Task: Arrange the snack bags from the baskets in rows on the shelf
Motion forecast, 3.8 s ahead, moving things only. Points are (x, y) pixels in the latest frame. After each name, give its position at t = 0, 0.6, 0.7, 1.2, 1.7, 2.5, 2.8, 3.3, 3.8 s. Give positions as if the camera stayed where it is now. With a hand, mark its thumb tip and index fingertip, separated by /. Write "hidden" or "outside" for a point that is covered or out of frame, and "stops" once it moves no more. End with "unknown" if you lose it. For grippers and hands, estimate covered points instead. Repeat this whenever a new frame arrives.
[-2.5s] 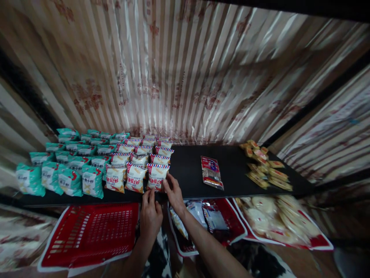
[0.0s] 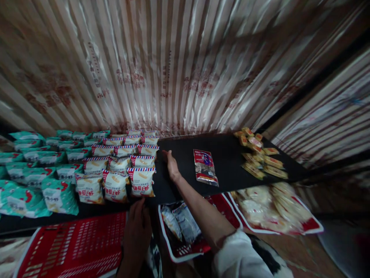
white snack bag with striped edges: (187, 222) (185, 218) (185, 218) (194, 233) (232, 245) (198, 183) (189, 162) (179, 140) (169, 138)
left hand: (143, 212)/(144, 200) (155, 236)/(160, 227) (155, 237)/(160, 227) (166, 244)/(170, 234) (221, 252)/(210, 232) (193, 187)/(186, 184) (185, 165)/(180, 163) (179, 157)/(176, 146) (171, 154)/(169, 145)
right hand: (170, 151)/(162, 152) (185, 229)/(188, 213) (184, 230)/(188, 212) (197, 244)/(192, 218) (233, 238)/(219, 230) (202, 182)/(195, 183) (193, 163)/(190, 165) (181, 143)/(179, 144) (172, 140)/(171, 140)

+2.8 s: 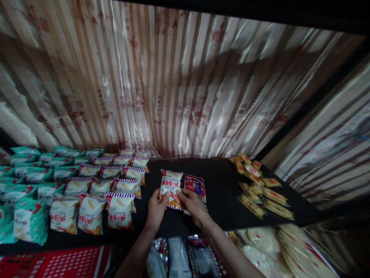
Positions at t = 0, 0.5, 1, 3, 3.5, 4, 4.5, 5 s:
white snack bag with striped edges: (171, 189) (166, 164) (158, 160) stops
white snack bag with striped edges: (179, 258) (179, 258) hidden hidden outside outside outside (172, 220)
left hand: (168, 192)/(165, 189) (166, 182)/(163, 169) (159, 178)/(158, 168) unknown
right hand: (175, 190)/(173, 193) (170, 166)/(168, 167) (162, 162)/(162, 161) unknown

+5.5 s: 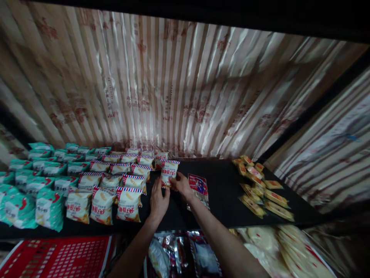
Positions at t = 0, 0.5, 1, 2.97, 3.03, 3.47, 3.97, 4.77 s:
white snack bag with striped edges: (169, 173) (163, 168) stops
white snack bag with striped edges: (158, 258) (158, 258) (158, 258) (183, 265) (186, 262) (195, 270) (184, 276) (167, 234)
right hand: (169, 177)/(171, 173) (165, 173)/(168, 168) (164, 174)/(165, 168) (201, 268)/(195, 261) (206, 274)/(200, 264) outside outside (176, 246)/(172, 235)

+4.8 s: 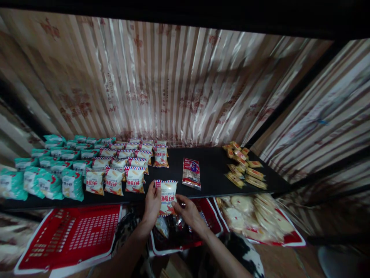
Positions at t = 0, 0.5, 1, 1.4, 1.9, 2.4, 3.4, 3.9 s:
white snack bag with striped edges: (166, 197) (167, 165) (162, 160) stops
white snack bag with striped edges: (162, 227) (162, 227) (162, 227) (162, 227) (162, 227) (160, 220) (174, 220) (169, 210)
left hand: (161, 187)/(156, 181) (162, 176)/(159, 168) (161, 180)/(161, 170) (160, 180)/(160, 170) (160, 182)/(160, 174) (165, 219)/(167, 215) (174, 225)/(171, 220) (168, 217)/(164, 207)
right hand: (173, 202)/(171, 198) (172, 172)/(172, 169) (168, 166)/(168, 164) (167, 166)/(167, 164) (173, 173)/(173, 170) unknown

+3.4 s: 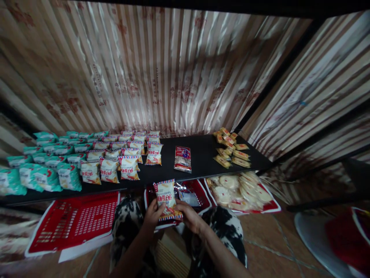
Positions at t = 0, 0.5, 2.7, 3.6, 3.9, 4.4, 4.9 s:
white snack bag with striped edges: (167, 200) (162, 191) (152, 160) (151, 156) stops
white snack bag with striped edges: (190, 199) hidden hidden (191, 199) (187, 197) (177, 201) (168, 200)
left hand: (165, 202)/(164, 199) (160, 196)/(157, 189) (150, 177)/(150, 165) (161, 193)/(167, 193) (162, 195)/(167, 196) (165, 199)/(166, 192) (162, 203)/(164, 196)
right hand: (174, 210)/(166, 203) (162, 200)/(162, 192) (162, 153)/(158, 153) (181, 205)/(184, 193) (183, 202)/(181, 194) (185, 199)/(180, 192) (180, 193)/(176, 191)

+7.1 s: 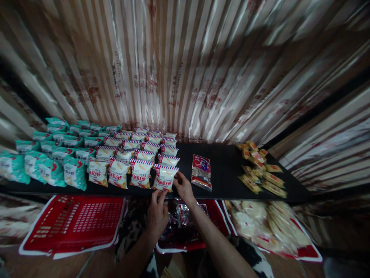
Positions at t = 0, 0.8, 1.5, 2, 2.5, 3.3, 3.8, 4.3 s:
left hand: (162, 204)/(168, 190) (160, 200)/(163, 185) (160, 198)/(163, 185) (161, 197)/(163, 185) (161, 196)/(163, 186) (160, 197)/(162, 187) (173, 215)/(178, 214) (187, 226)/(194, 224)
right hand: (173, 178)/(174, 172) (169, 177)/(168, 172) (172, 166)/(174, 159) (175, 163)/(175, 159) (177, 151)/(173, 150) (192, 151)/(185, 151) unknown

